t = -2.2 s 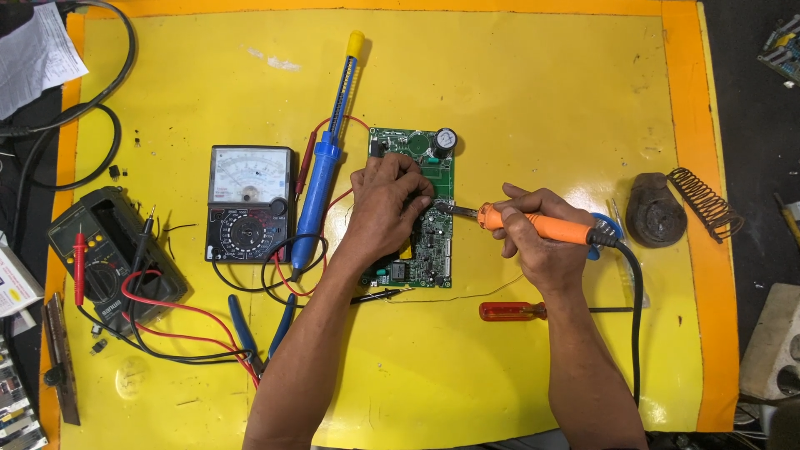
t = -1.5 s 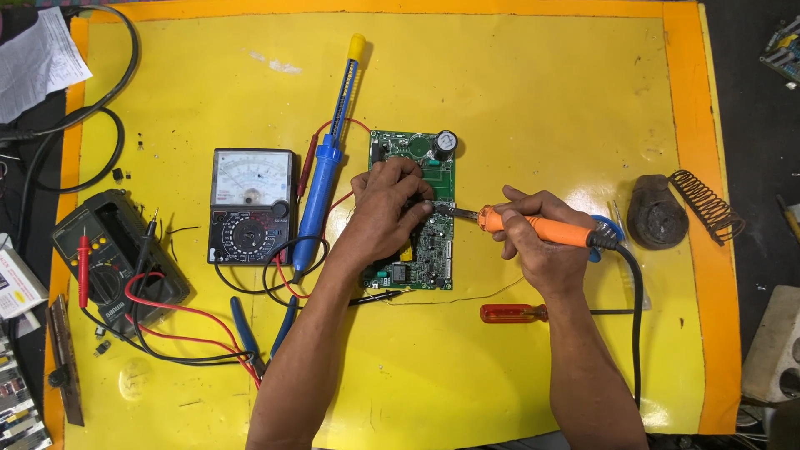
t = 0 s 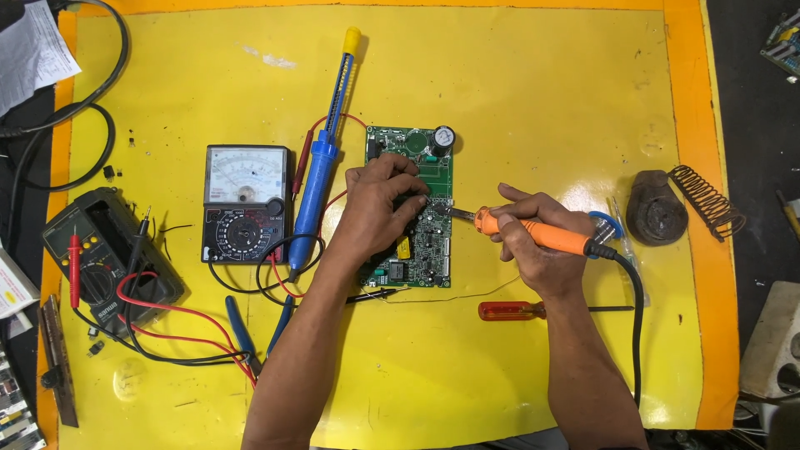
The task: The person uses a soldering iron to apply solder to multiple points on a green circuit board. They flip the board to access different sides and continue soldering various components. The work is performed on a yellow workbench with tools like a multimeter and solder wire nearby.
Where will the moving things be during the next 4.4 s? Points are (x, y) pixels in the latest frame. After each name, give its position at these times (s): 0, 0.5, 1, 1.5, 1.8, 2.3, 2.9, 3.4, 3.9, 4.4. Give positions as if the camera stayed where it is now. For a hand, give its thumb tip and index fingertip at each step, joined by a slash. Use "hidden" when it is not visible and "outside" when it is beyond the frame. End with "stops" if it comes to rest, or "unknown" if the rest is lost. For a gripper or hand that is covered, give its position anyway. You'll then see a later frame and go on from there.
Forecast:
orange soldering iron: (528, 230) (519, 242) (495, 284) (496, 280) (487, 287) (476, 292) (483, 285) (489, 280) (474, 293) (549, 260)
left hand: (422, 199)/(426, 194) (424, 195)/(426, 193) (425, 194)/(424, 195) (426, 194)/(422, 196) (425, 192)/(423, 195) (427, 199)/(425, 195) (432, 196)/(430, 197) (429, 195)/(427, 194) (430, 196)/(430, 196) (395, 172)/(394, 192)
right hand: (504, 215)/(497, 216) (491, 234)/(493, 221) (475, 278)/(466, 267) (476, 274)/(467, 262) (468, 280)/(459, 272) (458, 284)/(449, 276) (458, 281)/(452, 269) (466, 276)/(461, 265) (456, 284)/(447, 277) (531, 251)/(533, 238)

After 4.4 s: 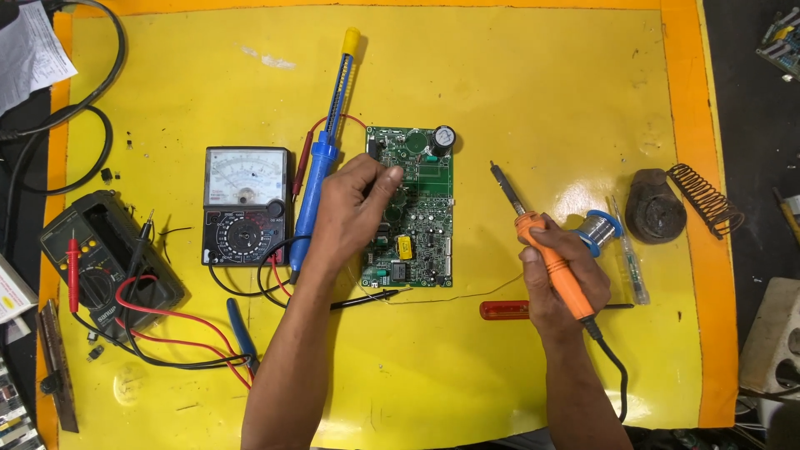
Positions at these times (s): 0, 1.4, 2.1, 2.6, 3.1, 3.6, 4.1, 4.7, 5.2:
orange soldering iron: (550, 259) (509, 191) (502, 201) (541, 195) (492, 217) (515, 241) stops
green circuit board: (409, 207) (408, 209) (409, 208) (415, 186) (444, 173) stops
left hand: (395, 173)/(395, 193) (398, 240)/(363, 200) (432, 230)/(430, 221) (435, 214)/(434, 213) (406, 184)/(410, 175) (392, 159)/(397, 174) (400, 167)/(398, 180) stops
right hand: (532, 250)/(534, 237) (484, 178)/(492, 163) (472, 201)/(479, 178) (513, 193)/(527, 166) (457, 224)/(472, 192) (498, 227)/(488, 214) (497, 231)/(485, 219) stops

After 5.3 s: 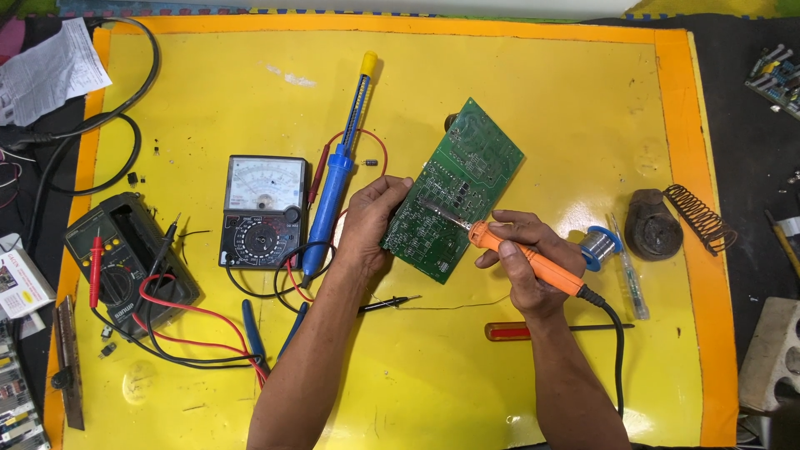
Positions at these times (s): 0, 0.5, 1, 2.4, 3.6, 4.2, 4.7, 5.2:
orange soldering iron: (519, 254) (518, 253) (531, 239) (526, 244) (501, 237) (527, 264) (530, 259) (527, 255)
left hand: (416, 178)/(415, 187) (414, 180)/(413, 191) (417, 181)/(414, 192) (405, 182)/(407, 189) (442, 197)/(442, 190) (412, 180)/(418, 179) (414, 180)/(418, 180) (407, 177)/(414, 177)
right hand: (505, 244)/(493, 232) (507, 244)/(495, 230) (522, 231)/(504, 220) (521, 238)/(508, 219) (464, 242)/(488, 207) (520, 256)/(503, 246) (528, 250)/(508, 240) (524, 245)/(514, 230)

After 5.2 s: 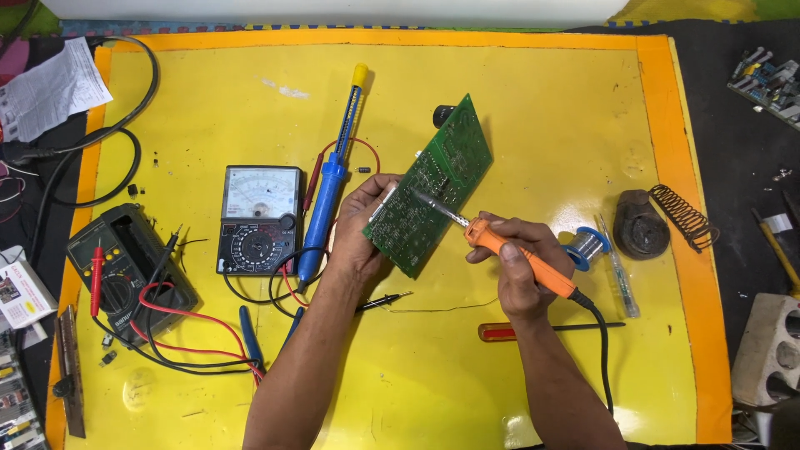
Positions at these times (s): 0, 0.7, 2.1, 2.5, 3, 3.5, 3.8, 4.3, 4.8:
orange soldering iron: (514, 255) hidden hidden (587, 207) (500, 261) (488, 271) (489, 270) (492, 270) (496, 267)

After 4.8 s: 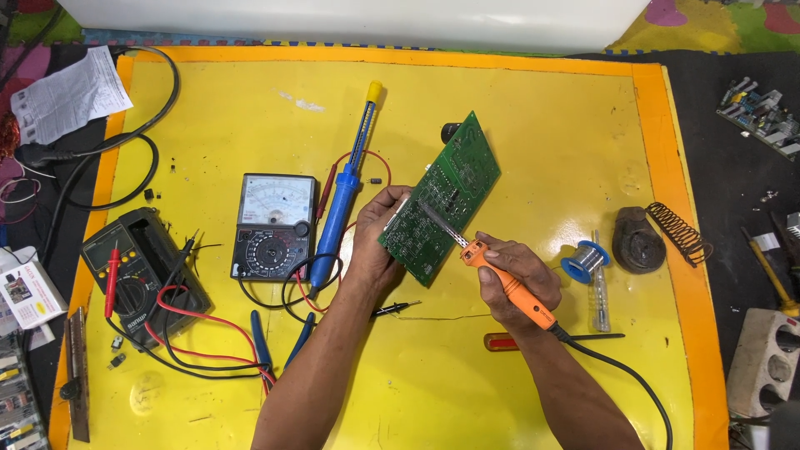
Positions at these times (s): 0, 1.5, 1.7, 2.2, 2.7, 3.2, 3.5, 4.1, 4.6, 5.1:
orange soldering iron: (504, 279) (535, 233) (535, 233) (538, 236) (541, 251) (530, 256) (525, 260) (509, 271) (499, 279) (514, 275)
green circuit board: (440, 199) (448, 204) (448, 204) (449, 208) (444, 208) (442, 206) (441, 206) (437, 205) (437, 210) (444, 214)
left hand: (411, 195)/(417, 194) (431, 204)/(434, 202) (431, 205)/(433, 204) (433, 207)/(433, 205) (424, 201)/(426, 203) (419, 197)/(424, 200) (417, 197)/(421, 200) (410, 195)/(411, 201) (407, 196)/(408, 202) (413, 212)/(421, 214)
right hand: (483, 268)/(488, 256) (525, 217)/(525, 228) (526, 218)/(527, 230) (529, 219)/(531, 232) (533, 236)/(532, 240) (518, 244)/(515, 241) (511, 248)/(509, 243) (489, 260)/(490, 248) (483, 265)/(482, 255) (496, 259)/(497, 251)

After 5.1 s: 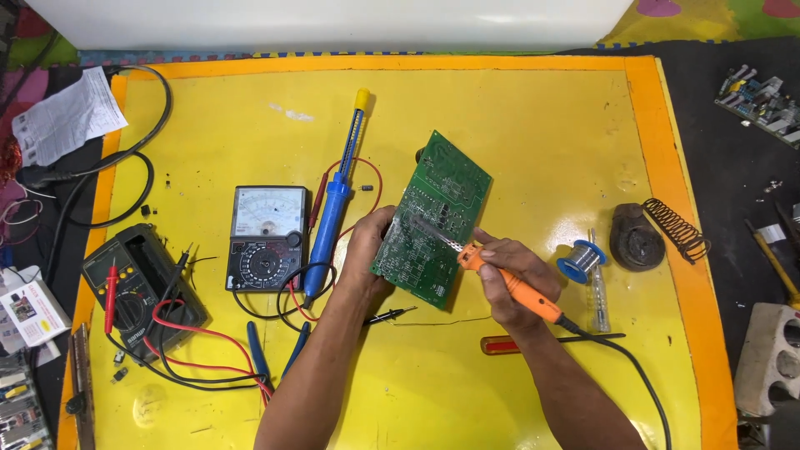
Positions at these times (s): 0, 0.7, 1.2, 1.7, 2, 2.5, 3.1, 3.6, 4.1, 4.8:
orange soldering iron: (502, 280) (505, 245) (508, 249) (504, 251) (504, 251) (497, 253) (508, 239) stops
green circuit board: (432, 220) (447, 203) (430, 200) (427, 203) (427, 203) (422, 210) (430, 196) stops
left hand: (402, 219)/(410, 220) (420, 212)/(422, 202) (394, 204)/(400, 201) (395, 212)/(401, 208) (394, 215)/(403, 215) (393, 220)/(397, 233) (391, 202)/(399, 188) (378, 200)/(392, 193) (379, 202)/(391, 193) (388, 207)/(394, 198)
right hand: (484, 264)/(484, 256) (507, 238)/(494, 221) (494, 237)/(488, 226) (490, 237)/(485, 229) (489, 238)/(483, 231) (481, 241)/(477, 232) (509, 226)/(495, 215) (499, 227)/(488, 215) stops

